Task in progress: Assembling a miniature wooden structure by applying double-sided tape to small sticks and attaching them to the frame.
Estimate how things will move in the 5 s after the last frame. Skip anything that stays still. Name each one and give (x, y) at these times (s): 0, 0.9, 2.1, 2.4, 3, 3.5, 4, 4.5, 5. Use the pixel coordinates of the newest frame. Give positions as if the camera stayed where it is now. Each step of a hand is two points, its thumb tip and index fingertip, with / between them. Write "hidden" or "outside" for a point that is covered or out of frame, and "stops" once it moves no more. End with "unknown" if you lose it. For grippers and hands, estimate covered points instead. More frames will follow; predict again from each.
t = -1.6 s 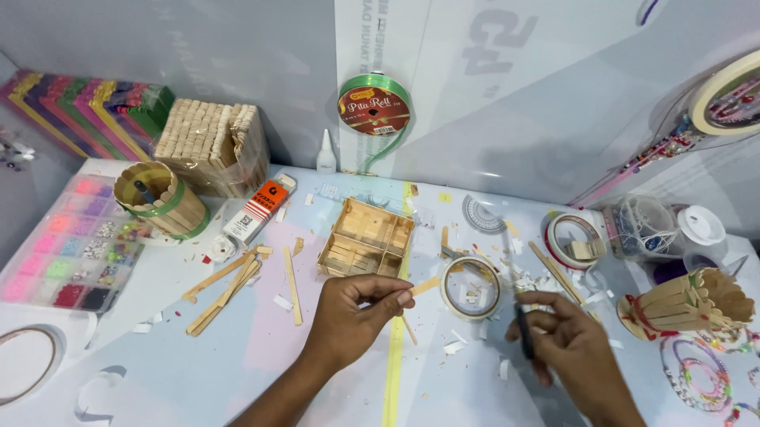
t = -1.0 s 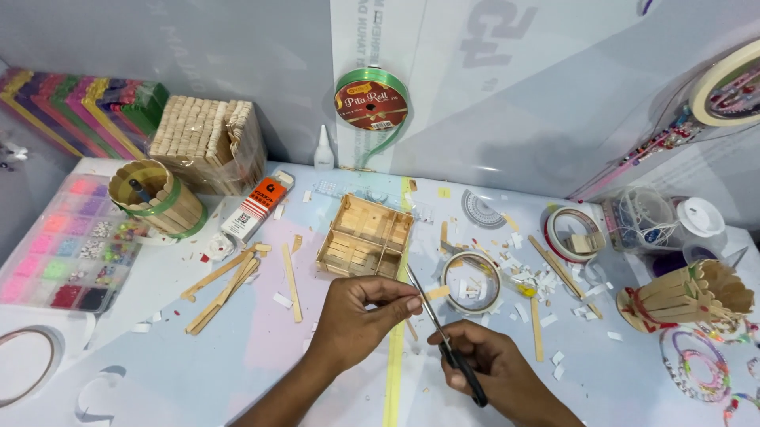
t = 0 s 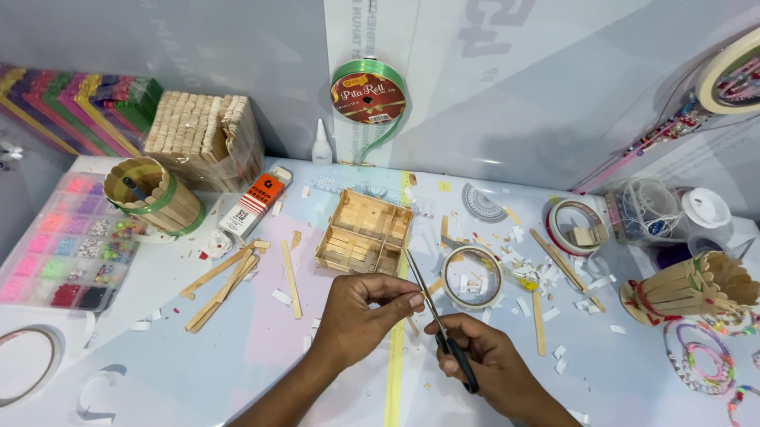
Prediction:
short wooden stick piece with tape: (431, 289) (420, 294) (424, 286) (422, 286) (418, 281) (416, 284) (409, 270) (413, 278) (414, 278)
left hand: (421, 299)/(421, 293) (411, 299)/(419, 280) (412, 288)/(400, 261) (412, 288)/(398, 257) (404, 289)/(407, 279) (404, 290)/(406, 284) (399, 278)/(392, 254) (405, 282)/(397, 257) (406, 282)/(398, 257)

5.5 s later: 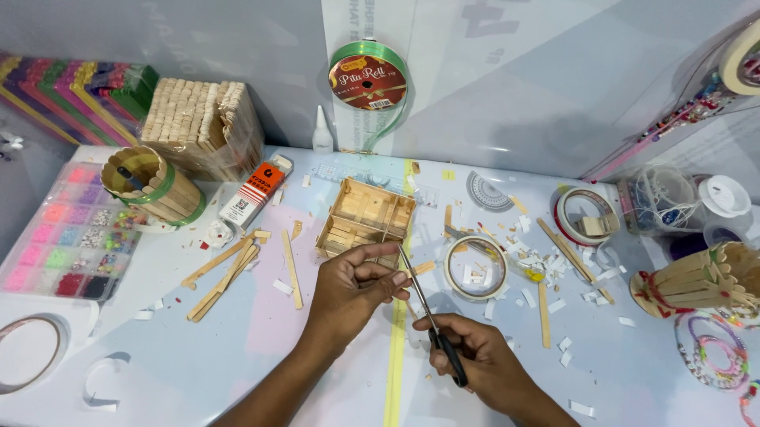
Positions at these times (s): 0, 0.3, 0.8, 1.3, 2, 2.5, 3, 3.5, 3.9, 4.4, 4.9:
black-handled scissors: (432, 321) (432, 321) (431, 321) (432, 320) (462, 323) (449, 340) (468, 343) (519, 276) (513, 284) (498, 273) (498, 273)
short wooden stick piece with tape: (418, 270) (418, 270) (409, 275) (403, 279) (424, 282) (416, 288) (406, 295) (402, 265) (403, 269) (419, 290) (439, 296)
left hand: (407, 275)/(401, 250) (408, 276)/(401, 254) (407, 276)/(401, 259) (408, 277)/(402, 256) (420, 292)/(424, 286) (427, 305)/(430, 250) (426, 302)/(432, 311) (407, 274)/(420, 265) (405, 265)/(422, 262) (426, 290)/(444, 274) (418, 296)/(435, 271)
right hand: (430, 355)/(416, 327) (432, 355)/(417, 326) (430, 354)/(416, 326) (431, 354)/(416, 327) (488, 343)/(443, 330) (487, 362)/(440, 355) (501, 361)/(450, 357) (514, 300)/(522, 276) (517, 314)/(526, 278) (437, 298)/(434, 284) (453, 288)/(453, 300)

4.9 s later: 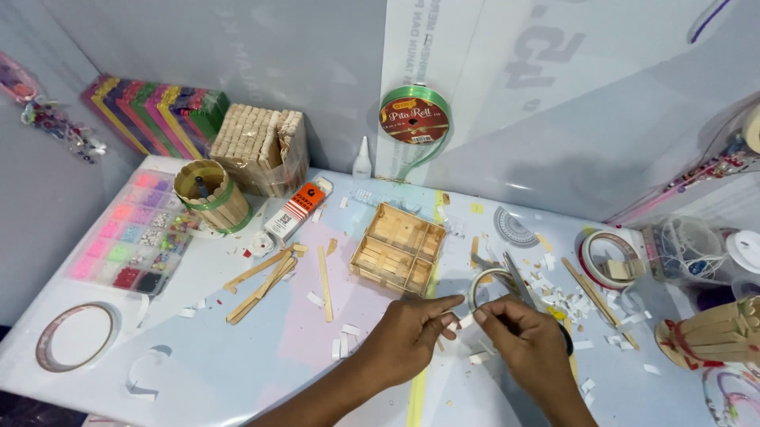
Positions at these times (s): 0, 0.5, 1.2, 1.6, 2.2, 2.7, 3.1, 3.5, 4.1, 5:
short wooden stick piece with tape: (465, 321) (479, 306) (460, 322) (463, 318) (457, 310) (445, 292) (461, 302) (462, 322) (454, 307) (421, 288)
yellow utility knife: (555, 313) (555, 313) (555, 313) (555, 313) (555, 313) (555, 313) (555, 313) (555, 313) (546, 295) (535, 270)
left hand: (446, 319)/(463, 296) (463, 331)/(467, 295) (462, 321)/(453, 333) (460, 320)/(459, 330) (454, 317)/(453, 328) (437, 299)/(444, 300) (452, 312)/(458, 302) (459, 319)/(464, 326) (451, 311)/(455, 307) (419, 289)/(427, 300)
right hand: (479, 315)/(478, 327) (491, 303)/(486, 310) (466, 319)/(463, 327) (473, 314)/(467, 324) (489, 306)/(483, 305) (518, 299)/(522, 295) (473, 313)/(470, 297) (472, 320)/(466, 314) (546, 291)/(536, 272) (534, 293)/(526, 267)

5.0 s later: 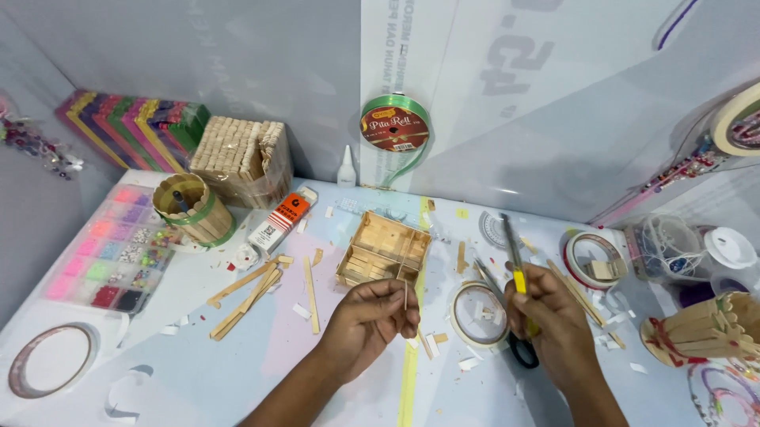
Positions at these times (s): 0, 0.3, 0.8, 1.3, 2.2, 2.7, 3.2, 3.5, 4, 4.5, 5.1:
short wooden stick piece with tape: (405, 295) (390, 294) (411, 285) (421, 294) (447, 330) (437, 312) stops
yellow utility knife: (518, 273) (491, 274) (493, 292) (463, 306) (493, 343) (468, 321) (454, 327) stops
left hand: (403, 296)/(411, 308) (390, 294)/(387, 309) (404, 287)/(412, 300) (419, 298)/(424, 304) (441, 328)/(448, 331) (435, 316)/(437, 311) stops
right hand: (518, 296)/(510, 271) (506, 305)/(495, 277) (493, 319)/(475, 284) (464, 318)/(463, 283) (453, 333)/(451, 323) (474, 327)/(447, 301) (451, 338)/(442, 307) (450, 338)/(442, 305) (451, 337)/(444, 303) (451, 337)/(445, 303) (457, 338)/(449, 306)

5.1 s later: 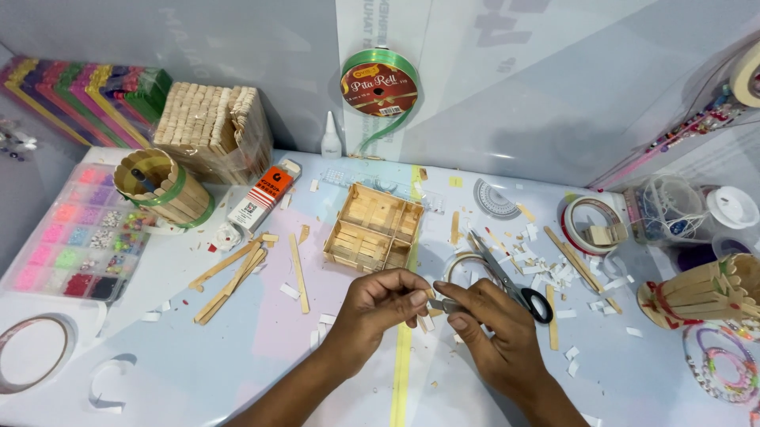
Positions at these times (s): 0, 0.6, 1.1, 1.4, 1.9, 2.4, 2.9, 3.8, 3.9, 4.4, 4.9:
short wooden stick piece with tape: (431, 295) (429, 298) (431, 309) (441, 320) (443, 308) (441, 306) (441, 300) (435, 302) (433, 301) (436, 305) (446, 313)
yellow utility knife: (452, 307) (451, 309) (451, 309) (455, 306) (488, 312) (500, 301) (494, 304) (495, 302) (496, 300) (485, 308) (497, 300)
left hand: (424, 297)/(430, 295) (423, 298)/(432, 300) (428, 306)/(433, 307) (438, 322)/(438, 325) (439, 310)/(439, 310) (439, 307)/(442, 303) (436, 301)/(440, 300) (435, 306)/(435, 304) (434, 305)/(433, 303) (437, 299)/(439, 298) (441, 315)/(439, 316)
right hand: (451, 317)/(442, 283) (450, 318)/(442, 285) (450, 320)/(443, 284) (453, 314)/(445, 280) (444, 315)/(441, 295) (466, 295)/(462, 298) (453, 300)/(448, 298) (460, 296)/(457, 304) (459, 296)/(460, 306) (443, 312)/(443, 316) (454, 303)/(456, 312)

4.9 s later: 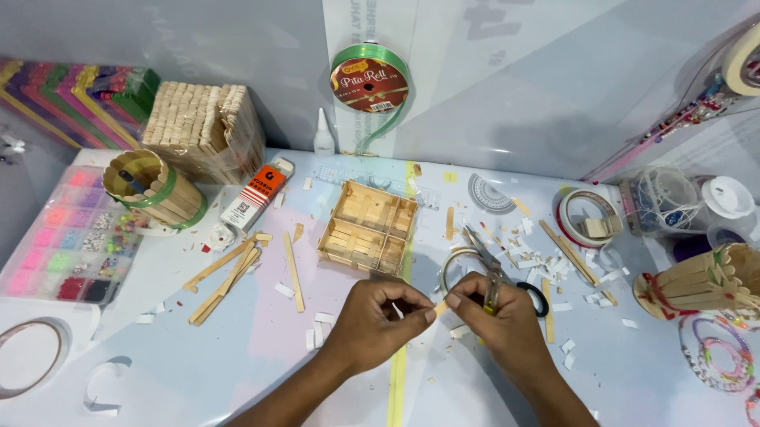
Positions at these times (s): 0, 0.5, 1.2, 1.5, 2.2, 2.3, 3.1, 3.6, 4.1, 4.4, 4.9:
short wooden stick piece with tape: (441, 308) (434, 304) (423, 296) (424, 295) (426, 304) (426, 308) (442, 308) (438, 309) (429, 306) (433, 291) (424, 291)
yellow utility knife: (492, 294) (491, 297) (452, 308) (450, 306) (452, 302) (453, 299) (494, 296) (492, 301) (487, 306) (488, 307) (471, 315)
left hand: (435, 311)/(434, 312) (433, 306)/(434, 303) (418, 297)/(425, 293) (418, 299)/(425, 293) (419, 299)/(428, 298) (423, 303)/(426, 307) (427, 298)/(437, 303) (432, 307)/(439, 315) (422, 292)/(428, 309) (426, 302)/(426, 284) (421, 292)/(423, 289)
right hand: (449, 298)/(451, 307) (464, 289)/(460, 318) (443, 312)/(447, 316) (437, 309)/(442, 299) (438, 307)/(442, 294) (443, 303)/(445, 290) (452, 297)/(447, 304) (449, 299)/(444, 305) (444, 303)/(441, 309) (447, 299)/(445, 305) (432, 311)/(436, 318)

